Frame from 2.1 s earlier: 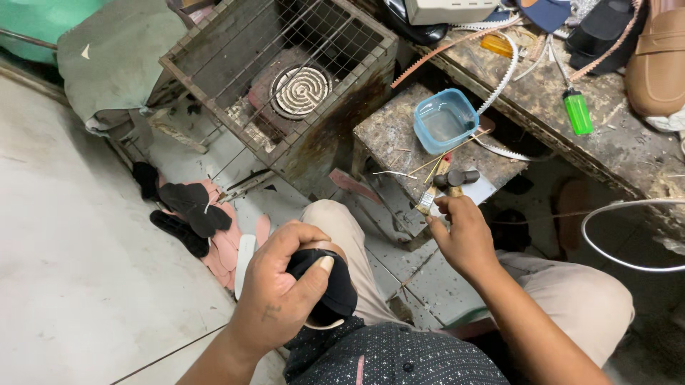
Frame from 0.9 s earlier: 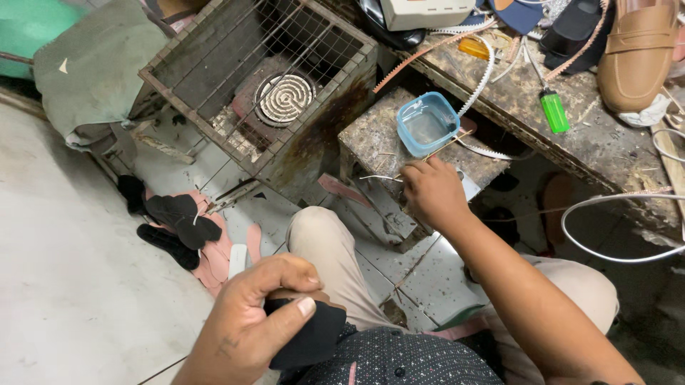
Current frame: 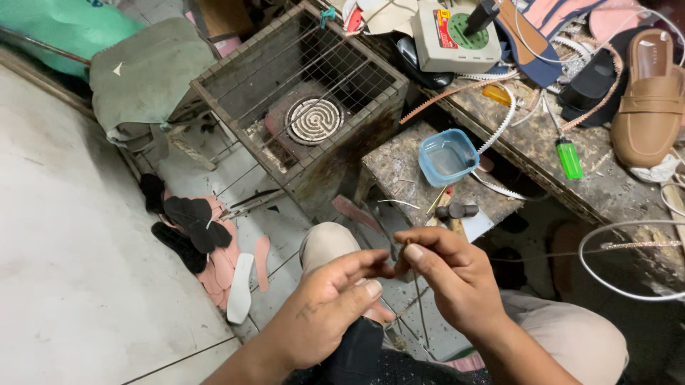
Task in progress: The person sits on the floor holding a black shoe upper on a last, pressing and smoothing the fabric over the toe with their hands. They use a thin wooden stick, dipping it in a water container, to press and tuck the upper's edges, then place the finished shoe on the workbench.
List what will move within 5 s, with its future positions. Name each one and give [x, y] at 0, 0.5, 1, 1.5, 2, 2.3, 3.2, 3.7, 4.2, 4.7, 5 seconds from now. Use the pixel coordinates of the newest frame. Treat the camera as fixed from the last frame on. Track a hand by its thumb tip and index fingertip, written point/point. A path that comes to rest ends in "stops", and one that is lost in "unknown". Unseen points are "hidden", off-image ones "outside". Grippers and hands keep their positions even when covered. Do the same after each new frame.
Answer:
black shoe with tan sole: [356, 344] [336, 334] [336, 346] [341, 360] [327, 356] [345, 359] [354, 358] [334, 341] [351, 344] [360, 337] [367, 347]
thin wooden stick: [416, 283] [367, 266] [339, 274] [343, 282] [329, 288] [344, 298] [354, 296] [338, 275] [356, 282] [361, 283] [371, 287]
left hand: [372, 286]/[394, 263] [346, 267]/[367, 271] [351, 281]/[376, 287] [354, 289]/[375, 303] [338, 290]/[363, 306] [361, 311]/[388, 318] [375, 310]/[399, 317] [348, 279]/[373, 290] [370, 289]/[392, 297] [379, 291]/[401, 298] [392, 300]/[414, 301]
right hand: [416, 253]/[404, 243] [403, 277]/[390, 266] [401, 303]/[400, 302] [398, 323]/[401, 320] [413, 319]/[405, 314] [395, 328]/[395, 323] [412, 337]/[407, 322] [439, 318]/[437, 308] [428, 328]/[432, 329] [438, 309]/[444, 307] [424, 327]/[416, 309]

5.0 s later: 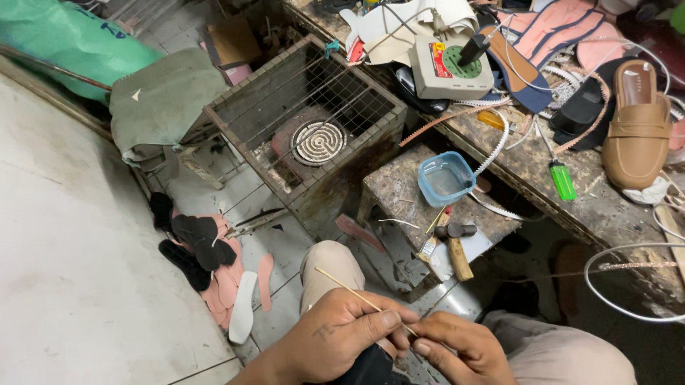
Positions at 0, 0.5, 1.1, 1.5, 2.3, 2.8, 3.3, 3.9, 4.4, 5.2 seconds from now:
black shoe with tan sole: [367, 366] [340, 348] [354, 295] [359, 292] [365, 330] [372, 324] [371, 311] [357, 323] [374, 320] [380, 308]
thin wooden stick: [372, 306] [434, 305] [432, 288] [431, 264] [429, 253] [426, 269] [403, 325] [445, 256] [429, 269] [372, 293]
left hand: [392, 318]/[414, 320] [360, 312]/[382, 312] [363, 273]/[366, 249] [368, 283]/[372, 252] [387, 285]/[385, 269] [382, 300]/[385, 276] [385, 308]/[385, 282] [369, 293]/[372, 279] [381, 301]/[377, 267] [391, 288]/[380, 257]
right hand: [426, 348]/[418, 329] [433, 334]/[432, 323] [410, 312]/[399, 293] [412, 296]/[402, 283] [414, 279]/[401, 272] [405, 295]/[401, 286] [397, 291]/[403, 288] [428, 291]/[414, 287] [401, 293]/[400, 286] [400, 280]/[407, 273]

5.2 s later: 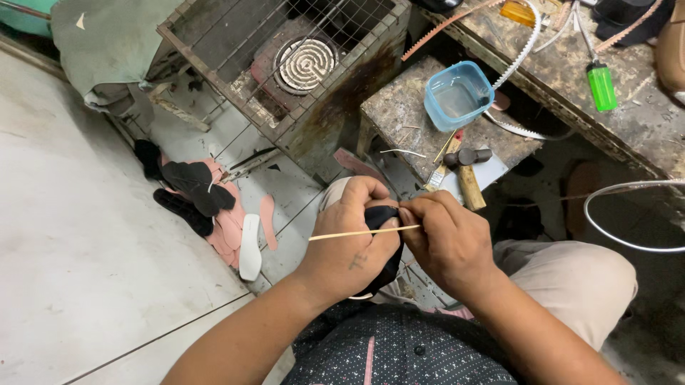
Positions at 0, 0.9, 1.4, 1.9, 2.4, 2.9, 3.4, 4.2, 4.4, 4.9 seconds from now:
black shoe with tan sole: [383, 246] [347, 235] [328, 255] [323, 257] [323, 254] [389, 259] [449, 295] [350, 250] [351, 258] [356, 261]
thin wooden stick: [375, 231] [440, 179] [511, 105] [491, 85] [485, 90] [520, 90] [513, 115] [476, 175] [459, 184] [474, 209]
left hand: [394, 225]/[381, 194] [355, 222]/[353, 197] [320, 243]/[319, 228] [306, 242]/[302, 230] [303, 238]/[303, 227] [343, 229]/[353, 222] [410, 255]/[452, 254] [321, 217]/[357, 215] [327, 213]/[361, 214] [329, 215]/[365, 216]
right hand: [404, 216]/[411, 208] [431, 201]/[419, 195] [482, 109]/[482, 104] [470, 97]/[476, 95] [468, 98]/[474, 93] [495, 98]/[495, 101] [491, 120]/[481, 127] [447, 214]/[443, 204] [425, 224]/[423, 208] [407, 236]/[409, 218]

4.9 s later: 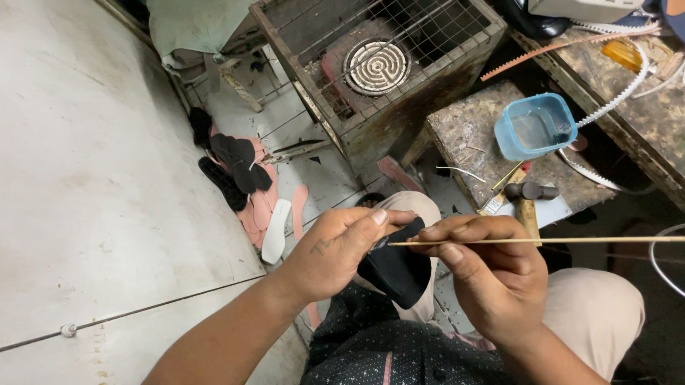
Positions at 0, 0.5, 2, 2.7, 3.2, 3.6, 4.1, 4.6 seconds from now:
thin wooden stick: [535, 241] [535, 260] [600, 136] [613, 120] [609, 181] [547, 264] [542, 263] [539, 274]
left hand: [381, 215]/[413, 223] [385, 218]/[413, 225] [377, 215]/[405, 222] [372, 213]/[400, 223] [387, 203]/[413, 216] stops
right hand: [455, 252]/[462, 234] [445, 260]/[452, 245] [572, 138]/[573, 134] [564, 122]/[567, 122] [575, 185]/[567, 180] [483, 263]/[485, 242] [458, 259]/[459, 236] [449, 251]/[454, 231]

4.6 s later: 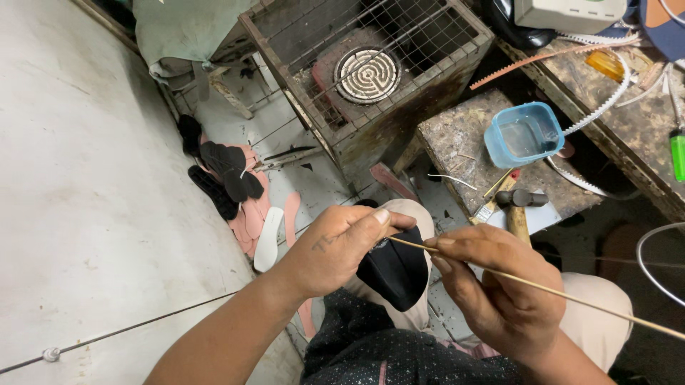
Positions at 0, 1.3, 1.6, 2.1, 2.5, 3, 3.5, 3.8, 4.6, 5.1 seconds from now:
black shoe with tan sole: [395, 271] [397, 275] [397, 276] [398, 278] [400, 279] [401, 279] [398, 272] [379, 222] [385, 283] [408, 268]
thin wooden stick: [533, 284] [536, 289] [535, 293] [527, 320] [533, 310] [530, 320] [540, 308] [600, 279] [479, 267] [482, 264]
left hand: [384, 214]/[411, 228] [386, 220]/[411, 233] [387, 221]/[411, 235] [392, 223]/[416, 235] [392, 225]/[415, 239] [393, 224]/[415, 238] [387, 215]/[411, 228] [337, 177]/[384, 184] [396, 213]/[431, 262] [414, 308]/[422, 206]
right hand: [443, 262]/[448, 242] [450, 275]/[459, 251] [441, 264]/[453, 246] [426, 277]/[438, 262] [440, 275]/[454, 257] [440, 273]/[456, 258] [480, 288]/[485, 267] [559, 268]/[545, 239] [454, 276]/[440, 263] [461, 276]/[443, 256]

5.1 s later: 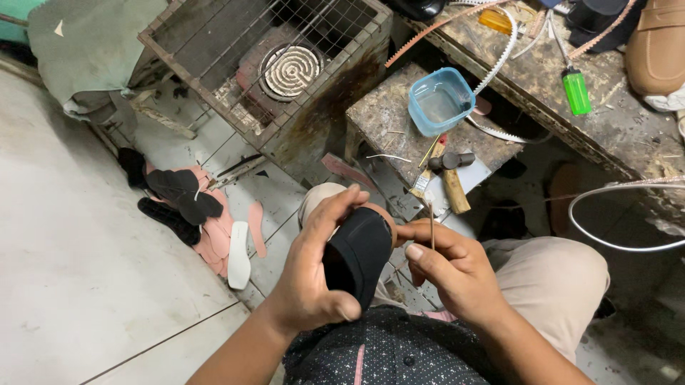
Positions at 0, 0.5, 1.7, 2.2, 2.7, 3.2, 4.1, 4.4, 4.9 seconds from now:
black shoe with tan sole: [359, 257] [362, 265] [365, 264] [358, 263] [340, 253] [358, 268] [350, 222] stops
thin wooden stick: [432, 235] [529, 308] [473, 309] [426, 238] [390, 228] [405, 239] [389, 226] stops
left hand: [357, 296]/[356, 193] [376, 242]/[371, 205] [381, 231]/[376, 204] [370, 228]/[361, 196] [366, 292]/[315, 228] [320, 252]/[334, 229] [365, 248]/[352, 208] stops
right hand: [415, 251]/[396, 236] [472, 289]/[455, 257] [440, 293]/[444, 282] [442, 257]/[430, 241] [383, 254]/[371, 253] [385, 285]/[388, 263] [377, 279]/[387, 259] [376, 282]/[386, 258] [375, 286]/[386, 259]

